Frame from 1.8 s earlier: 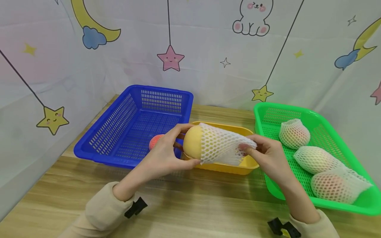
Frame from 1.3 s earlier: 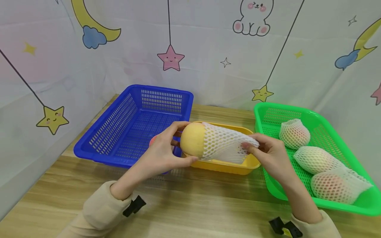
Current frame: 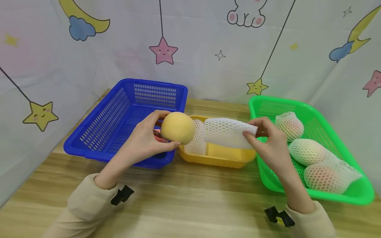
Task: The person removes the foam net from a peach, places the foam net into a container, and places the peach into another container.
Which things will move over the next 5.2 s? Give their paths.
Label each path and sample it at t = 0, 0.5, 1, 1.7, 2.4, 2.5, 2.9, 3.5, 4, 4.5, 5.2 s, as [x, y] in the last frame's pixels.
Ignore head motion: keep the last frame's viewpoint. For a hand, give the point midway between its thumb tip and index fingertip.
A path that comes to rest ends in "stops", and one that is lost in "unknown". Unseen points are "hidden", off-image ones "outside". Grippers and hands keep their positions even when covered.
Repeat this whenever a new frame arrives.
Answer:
yellow peach: [178, 128] [165, 122] [153, 122] [135, 119] [130, 128] [129, 129] [128, 136] [128, 136] [120, 135] [115, 136] [115, 136]
white foam net: [229, 133] [224, 137] [218, 133] [216, 132] [215, 137] [216, 137] [218, 138] [220, 138] [220, 139] [221, 142] [221, 142]
left hand: [172, 129] [160, 123] [150, 123] [134, 122] [131, 131] [130, 132] [128, 136] [131, 133] [129, 129] [140, 125] [160, 125]
right hand: [242, 129] [232, 134] [225, 139] [217, 142] [208, 148] [209, 147] [211, 151] [214, 149] [217, 147] [218, 145] [222, 139]

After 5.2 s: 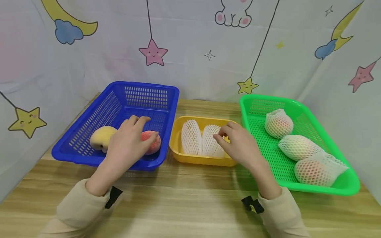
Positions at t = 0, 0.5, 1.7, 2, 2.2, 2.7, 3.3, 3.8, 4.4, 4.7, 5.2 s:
red-orange peach: [311, 171] [311, 171] [311, 171] [311, 171] [311, 171] [311, 171] [306, 174] [306, 172] [305, 171] [304, 170] [299, 168]
white foam net: [319, 170] [319, 170] [319, 170] [319, 170] [319, 170] [319, 170] [306, 172] [304, 171] [301, 170] [300, 170] [295, 168]
left hand: [151, 127] [162, 132] [169, 142] [170, 145] stops
right hand: [213, 138] [221, 136] [254, 144] [263, 148] [270, 150] [295, 149] [311, 154] [306, 164] [300, 163] [302, 162] [296, 161]

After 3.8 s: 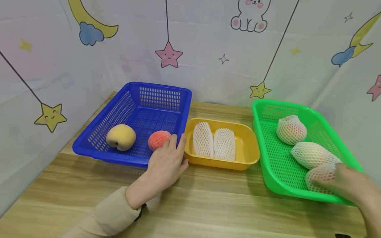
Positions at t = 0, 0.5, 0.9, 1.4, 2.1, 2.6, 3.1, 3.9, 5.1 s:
red-orange peach: [323, 179] [322, 178] [321, 178] [316, 174] [307, 166] [299, 159] [295, 154] [286, 145] [278, 137]
white foam net: [321, 178] [318, 177] [318, 177] [313, 174] [304, 166] [297, 159] [292, 154] [283, 145] [274, 138]
right hand: [320, 172] [314, 171] [315, 170] [309, 168] [297, 162] [293, 155] [288, 150] [278, 142] [258, 136]

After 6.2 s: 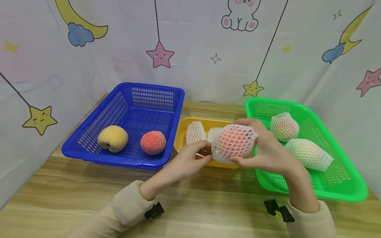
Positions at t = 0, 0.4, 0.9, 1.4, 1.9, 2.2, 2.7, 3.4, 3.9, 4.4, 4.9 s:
red-orange peach: [236, 142] [233, 144] [230, 146] [224, 146] [220, 144] [219, 143] [219, 142] [218, 142] [216, 141] [213, 139] [205, 132]
white foam net: [233, 143] [231, 144] [228, 147] [227, 146] [229, 142] [228, 143] [230, 142] [236, 139] [242, 137] [246, 134] [251, 129]
left hand: [211, 154] [210, 147] [212, 150] [210, 149] [208, 145] [208, 144] [207, 143] [209, 142] [208, 141] [206, 139] [197, 130]
right hand: [230, 141] [228, 142] [226, 143] [226, 144] [234, 138] [241, 142] [248, 143] [253, 139] [257, 136] [261, 133] [266, 129]

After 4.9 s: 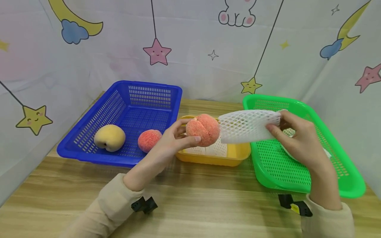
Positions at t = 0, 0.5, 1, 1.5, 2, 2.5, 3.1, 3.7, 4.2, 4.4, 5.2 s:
red-orange peach: [203, 130] [169, 112] [143, 116] [129, 120] [132, 124] [133, 124] [137, 127] stops
white foam net: [249, 126] [238, 128] [228, 129] [228, 128] [229, 135] [229, 137] stops
left hand: [194, 129] [163, 111] [140, 117] [128, 121] [131, 124] [131, 125] [134, 126] [135, 125] [140, 125] [144, 126] [170, 131]
right hand: [264, 126] [249, 127] [236, 136] [229, 139] [219, 147] [219, 149] [219, 149] [219, 148] [222, 145] [225, 143] [241, 137]

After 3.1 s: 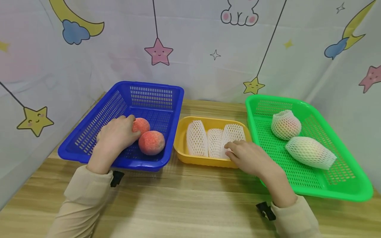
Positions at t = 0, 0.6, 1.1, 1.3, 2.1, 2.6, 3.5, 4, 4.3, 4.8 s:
pale yellow peach in foam net: [310, 152] [310, 152] [310, 152] [310, 152] [310, 152] [310, 152] [310, 152] [310, 152] [300, 152] [298, 151]
left hand: [136, 127] [137, 126] [142, 127] [146, 127] [172, 132] [178, 138] stops
right hand: [222, 151] [223, 150] [226, 146] [229, 144] [245, 139] [256, 139] [281, 136] [288, 139] [291, 143] [292, 146]

